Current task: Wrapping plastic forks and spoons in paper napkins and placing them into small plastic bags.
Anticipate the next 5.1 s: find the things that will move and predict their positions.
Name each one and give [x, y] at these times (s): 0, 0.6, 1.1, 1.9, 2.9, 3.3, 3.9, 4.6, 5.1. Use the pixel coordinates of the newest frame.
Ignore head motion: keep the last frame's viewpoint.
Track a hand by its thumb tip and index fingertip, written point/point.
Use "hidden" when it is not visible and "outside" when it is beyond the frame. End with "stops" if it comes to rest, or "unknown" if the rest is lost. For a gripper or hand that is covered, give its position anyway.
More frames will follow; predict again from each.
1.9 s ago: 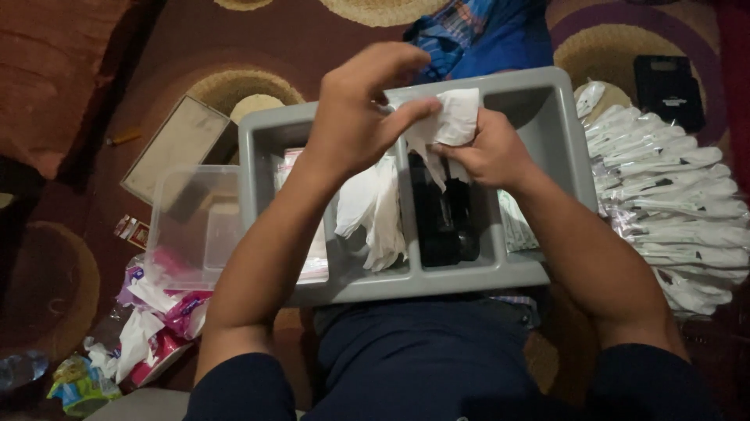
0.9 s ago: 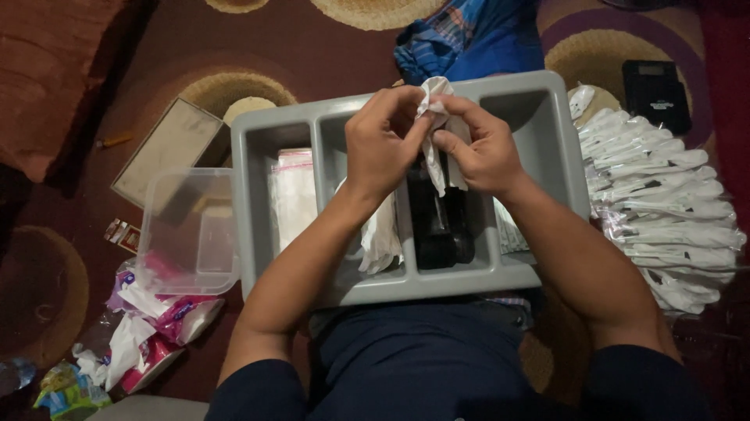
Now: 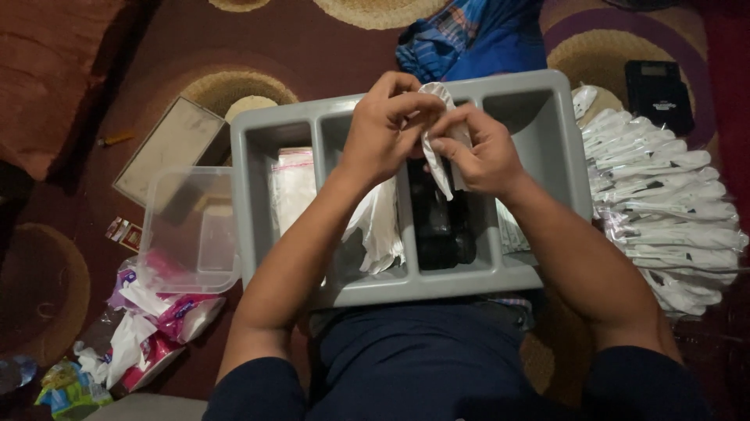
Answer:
white napkin wrapped around black plastic cutlery: [439, 138] [438, 133] [458, 108] [471, 98] [478, 92] [481, 87] [481, 89] [488, 82] [502, 75]
left hand: [431, 122]/[441, 110] [434, 127]/[413, 85] [439, 140]/[434, 119] [444, 146]/[447, 137] [446, 146]/[455, 131] [444, 141]/[443, 138] [432, 134]/[432, 131] [440, 145]/[442, 140] [421, 137]/[419, 138]
right hand: [439, 148]/[440, 135] [444, 144]/[434, 104] [456, 130]/[458, 70] [459, 126]/[478, 57] [461, 123]/[488, 55] [460, 120]/[495, 54] [461, 120]/[497, 52] [463, 121]/[508, 51] [477, 113]/[534, 40]

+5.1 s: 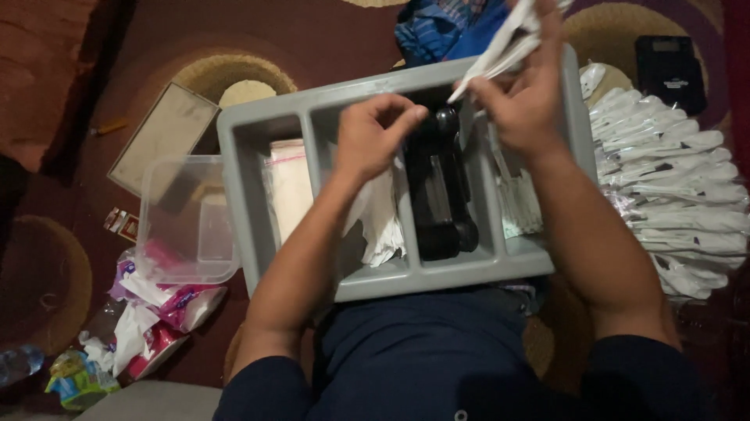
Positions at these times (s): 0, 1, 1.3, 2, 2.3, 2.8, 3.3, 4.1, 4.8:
white napkin wrapped around black plastic cutlery: [506, 44] [582, 22] [576, 23] [561, 24] [463, 70] [456, 86] [455, 96] [478, 73] [405, 153]
small clear plastic bag: hidden hidden hidden [275, 135] [361, 119] [412, 102] [375, 117] [365, 135] [371, 51]
left hand: [417, 114]/[415, 116] [279, 174]/[277, 172] [268, 161]/[269, 163] [264, 111]/[266, 103] [367, 107]/[384, 89] [428, 76]/[430, 74] [429, 93]/[429, 82] [375, 120]/[372, 119] [381, 80]/[370, 84]
right hand: [478, 87]/[542, 3] [558, 42]/[593, 5] [551, 43]/[582, 16] [512, 69]/outside [453, 128]/[473, 25] [449, 145]/[441, 92] [456, 121]/[442, 101] [470, 106]/[460, 88] [417, 181]/[398, 173]

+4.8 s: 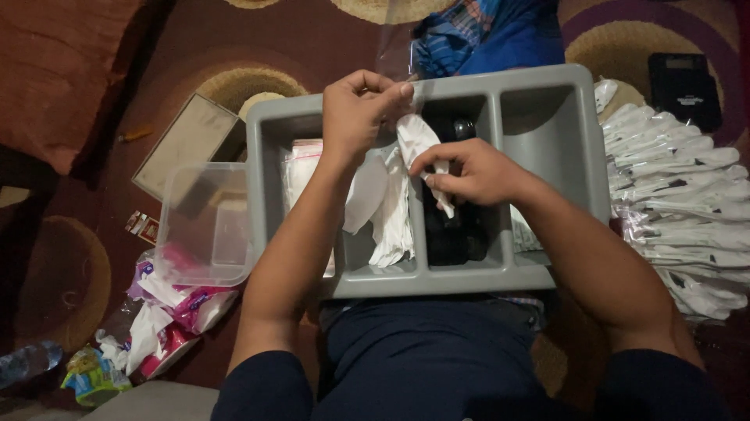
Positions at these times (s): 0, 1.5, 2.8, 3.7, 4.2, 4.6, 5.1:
white napkin wrapped around black plastic cutlery: [424, 159] [428, 129] [406, 97] [403, 105] stops
small clear plastic bag: [396, 64] [408, 81] [366, 52] stops
left hand: [405, 90]/[394, 94] [413, 106]/[408, 91] [407, 106]/[399, 98] stops
right hand: [434, 185]/[416, 177] [446, 156]/[435, 139] [542, 153]/[541, 143] [511, 142]/[518, 152] [515, 146]/[521, 159] [516, 139]/[521, 152] [510, 136]/[514, 144]

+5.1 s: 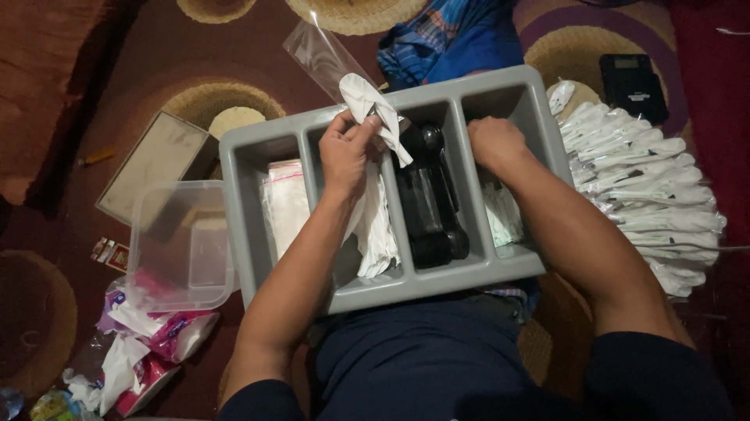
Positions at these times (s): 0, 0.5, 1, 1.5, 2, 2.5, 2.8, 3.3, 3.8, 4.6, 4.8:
white napkin wrapped around black plastic cutlery: [375, 116] [374, 116] [374, 115] [369, 117] [366, 118] [364, 115] [361, 113] [367, 113] [364, 113] [357, 104] [352, 95]
small clear plastic bag: [328, 64] [327, 65] [325, 64] [307, 70] [304, 76] [303, 80] [299, 81] [310, 74] [304, 72] [327, 81] [336, 82]
toothpick in white and green paper wrapper: hidden hidden hidden [411, 127] [404, 135] [400, 130] [393, 130] [386, 121] [387, 127] [379, 113] [384, 114]
left hand: [376, 118]/[366, 114] [374, 118]/[365, 114] [370, 122]/[363, 111] [372, 121]/[359, 116] [369, 120]/[355, 117] [369, 118]/[354, 117] [367, 116]/[352, 117] [379, 121]/[356, 117] [379, 119]/[355, 114] [388, 125]/[367, 120] [395, 130]/[375, 123]
right hand: [477, 135]/[482, 143] [483, 133]/[486, 138] [513, 125]/[508, 111] [440, 140]/[443, 131] [437, 149]/[437, 142] [426, 145]/[427, 142] [416, 152]/[415, 147] [407, 157]/[406, 149] [409, 151]/[412, 147] [408, 149]/[417, 126] [407, 143]/[418, 117]

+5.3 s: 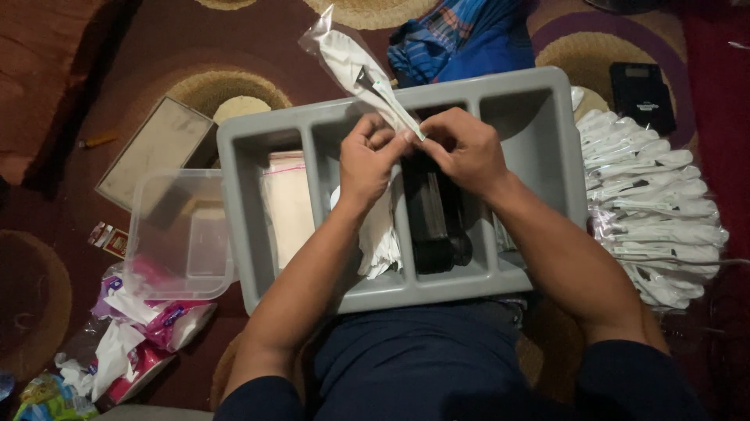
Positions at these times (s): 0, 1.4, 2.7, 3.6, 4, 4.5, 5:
white napkin wrapped around black plastic cutlery: [366, 81] [374, 86] [381, 103] [406, 94] [433, 84] [617, 33] [585, 117]
small clear plastic bag: [362, 76] [373, 87] [382, 107] [404, 106] [430, 95] [616, 38] [579, 125]
toothpick in white and green paper wrapper: [396, 109] [396, 108] [400, 119] [419, 127] [435, 130] [621, 37] [570, 144]
left hand: [408, 133]/[391, 127] [414, 143]/[402, 134] [396, 132]/[391, 134] [408, 148]/[399, 134] [414, 154]/[410, 143] [409, 160]/[410, 155] [392, 149]/[392, 145]
right hand: [416, 138]/[421, 128] [416, 146]/[418, 140] [419, 164]/[412, 150] [444, 132]/[426, 115] [456, 124]/[432, 114] [681, 38]/[663, 33] [587, 125]/[580, 124]

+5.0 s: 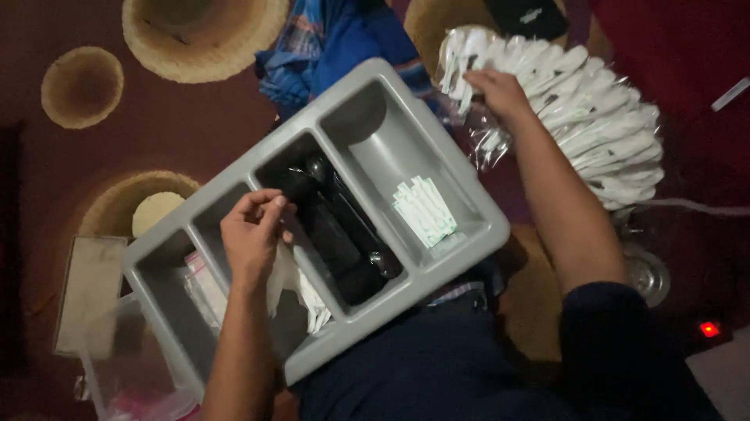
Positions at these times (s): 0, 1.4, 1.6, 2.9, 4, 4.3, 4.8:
left hand: [279, 201]/[279, 195] [284, 204]/[286, 201] [283, 203]/[286, 201] [283, 202]/[286, 201] [283, 204]/[286, 202] [279, 203]/[282, 201] [267, 252]/[249, 249]
right hand: [471, 75]/[467, 75] [297, 157]/[290, 145] [321, 174]/[311, 148] [326, 178]/[296, 150] [309, 156]/[283, 143] [309, 154]/[291, 144] [317, 102]/[298, 98]

